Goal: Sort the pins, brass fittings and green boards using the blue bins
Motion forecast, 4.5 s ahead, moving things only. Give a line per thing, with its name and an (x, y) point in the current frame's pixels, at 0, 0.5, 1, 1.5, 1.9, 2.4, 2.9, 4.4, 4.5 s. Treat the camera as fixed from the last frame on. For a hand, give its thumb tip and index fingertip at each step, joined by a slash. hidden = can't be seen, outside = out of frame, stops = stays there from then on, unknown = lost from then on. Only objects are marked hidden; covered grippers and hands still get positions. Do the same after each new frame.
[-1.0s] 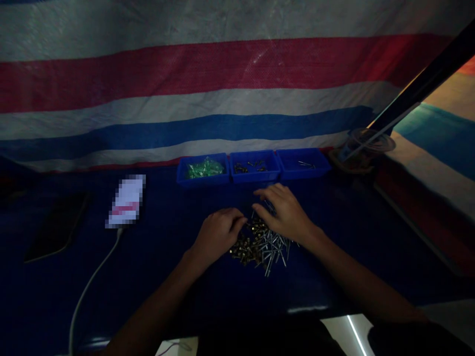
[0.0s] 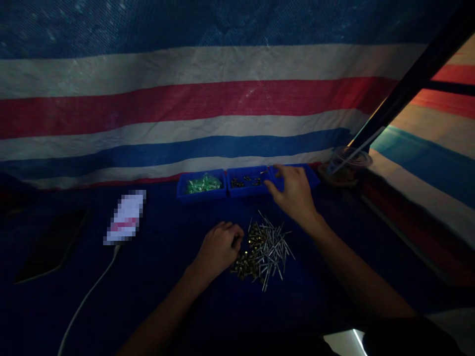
brass fitting: hidden (244, 227) (310, 190) hidden hidden hidden hidden hidden hidden
silver pin: hidden hidden hidden (246, 224) (246, 224) (297, 179) hidden hidden hidden
left hand: (239, 240)/(243, 240) (244, 229)/(244, 224) (246, 231)/(245, 231) (241, 228)/(241, 229) (243, 225)/(244, 230) (250, 237)/(254, 236) (245, 229)/(246, 230) (245, 222)/(244, 233) (245, 222)/(245, 232)
right hand: (272, 182)/(274, 173) (248, 238)/(245, 236) (314, 193)/(308, 190) (255, 212)/(253, 204) (249, 226)/(250, 227) (293, 181)/(297, 172) (248, 220)/(244, 213) (248, 231)/(248, 230) (250, 231)/(249, 231)

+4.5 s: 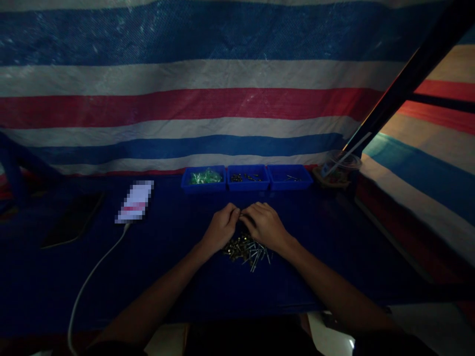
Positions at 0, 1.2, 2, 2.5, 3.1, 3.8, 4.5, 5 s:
brass fitting: hidden hidden (245, 209) (289, 157) hidden hidden hidden hidden
brass fitting: hidden hidden hidden hidden (248, 220) (257, 174) hidden hidden
left hand: (239, 210)/(239, 219) (246, 204)/(246, 213) (246, 213)/(242, 209) (248, 225)/(253, 224) (247, 216)/(250, 221) (242, 216)/(245, 216) (241, 210)/(248, 211) (240, 210)/(246, 211)
right hand: (243, 217)/(242, 218) (258, 197)/(256, 198) (249, 215)/(246, 215) (288, 160)/(285, 158) (250, 226)/(251, 228) (260, 181)/(261, 175) (247, 212)/(245, 217) (245, 213)/(242, 215)

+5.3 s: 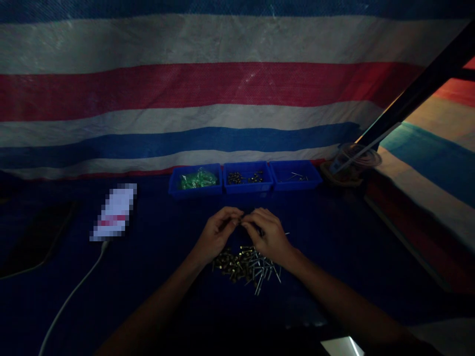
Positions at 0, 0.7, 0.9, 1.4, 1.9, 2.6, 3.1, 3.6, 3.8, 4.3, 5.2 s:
brass fitting: (240, 219) (242, 221) (241, 219) (240, 222) (260, 178) hidden hidden hidden hidden hidden hidden
silver pin: hidden hidden hidden hidden hidden (258, 212) (261, 222) (244, 217) (245, 221) (305, 172) hidden
left hand: (241, 220)/(243, 216) (238, 221)/(241, 223) (237, 220)/(236, 223) (239, 220)/(235, 218) (227, 219)/(232, 214) (226, 219)/(226, 215) (251, 214)/(255, 211) (238, 218)/(240, 219) (239, 218)/(239, 226) (241, 224)/(246, 218) (236, 208)/(235, 212)
right hand: (245, 223)/(242, 228) (245, 225)/(244, 227) (247, 224)/(246, 232) (244, 228)/(244, 230) (260, 187)/(260, 174) (260, 206)/(258, 209) (268, 207)/(269, 210) (250, 226)/(250, 219) (249, 226)/(251, 226) (301, 174)/(307, 162) (246, 226)/(247, 218)

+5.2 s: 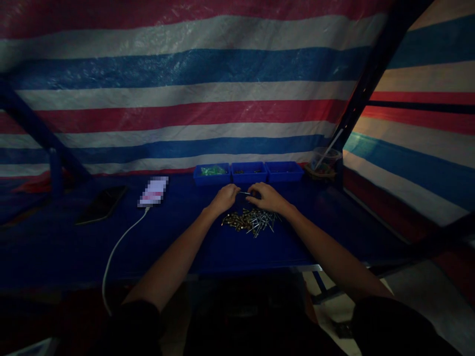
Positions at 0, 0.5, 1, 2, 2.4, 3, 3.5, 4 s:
silver pin: (243, 193) (279, 153) hidden hidden hidden hidden hidden hidden
brass fitting: hidden hidden hidden (247, 188) (279, 143) hidden hidden hidden
brass fitting: hidden hidden hidden hidden hidden (243, 209) (244, 198) (247, 184)
left hand: (239, 188)/(239, 194) (252, 203)/(249, 200) (243, 188)/(243, 194) (247, 192)/(246, 186) (242, 196)/(245, 192) (242, 210)/(246, 208) (243, 203)/(243, 204) (243, 200)/(244, 203)
right hand: (247, 198)/(247, 194) (281, 157)/(283, 154) (251, 193)/(249, 190) (250, 195)/(249, 192) (277, 149)/(273, 148) (254, 180)/(257, 180) (247, 202)/(245, 200) (251, 183)/(249, 185)

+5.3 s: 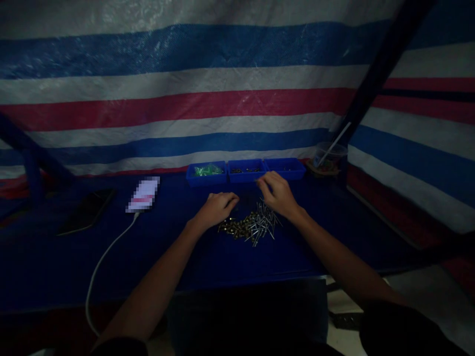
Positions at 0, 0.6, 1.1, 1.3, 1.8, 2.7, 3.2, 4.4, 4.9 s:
brass fitting: hidden (237, 205) (238, 197) (238, 195) (258, 159) hidden hidden hidden hidden
left hand: (237, 202)/(240, 204) (236, 205)/(236, 210) (237, 194)/(235, 206) (236, 194)/(235, 207) (234, 218)/(237, 217) (223, 219)/(229, 220) (233, 194)/(230, 201) (234, 198)/(235, 202) (237, 196)/(239, 198)
right hand: (258, 182)/(257, 189) (242, 199)/(241, 194) (238, 201)/(239, 201) (241, 197)/(241, 196) (253, 169)/(256, 160) (257, 154)/(261, 154) (236, 200)/(237, 200) (236, 206)/(237, 205) (242, 199)/(243, 201)

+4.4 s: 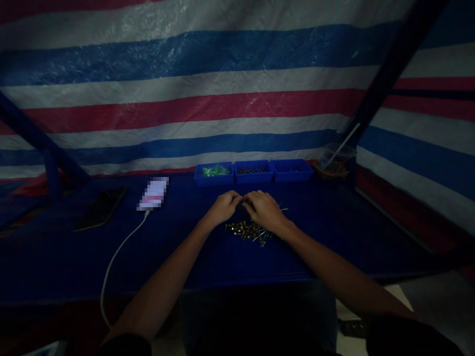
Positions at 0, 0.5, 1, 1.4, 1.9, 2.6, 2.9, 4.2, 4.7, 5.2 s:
brass fitting: (243, 199) (248, 197) (277, 149) hidden hidden hidden hidden hidden hidden hidden
brass fitting: hidden hidden hidden (243, 192) (255, 174) hidden hidden hidden hidden hidden
brass fitting: hidden hidden hidden hidden hidden hidden hidden (246, 193) (274, 137) hidden
left hand: (241, 197)/(242, 202) (244, 196)/(247, 198) (255, 215)/(256, 216) (246, 194)/(243, 197) (251, 201)/(252, 206) (243, 198)/(244, 200) (241, 193)/(243, 196) (243, 194)/(245, 195) (262, 205)/(260, 208) (265, 213)/(262, 214)
right hand: (244, 206)/(244, 205) (249, 199)/(250, 201) (275, 155)/(273, 152) (245, 196)/(243, 191) (257, 184)/(254, 179) (246, 202)/(247, 198) (248, 197)/(248, 197) (248, 199)/(247, 196) (275, 140)/(272, 147) (267, 177)/(267, 169)

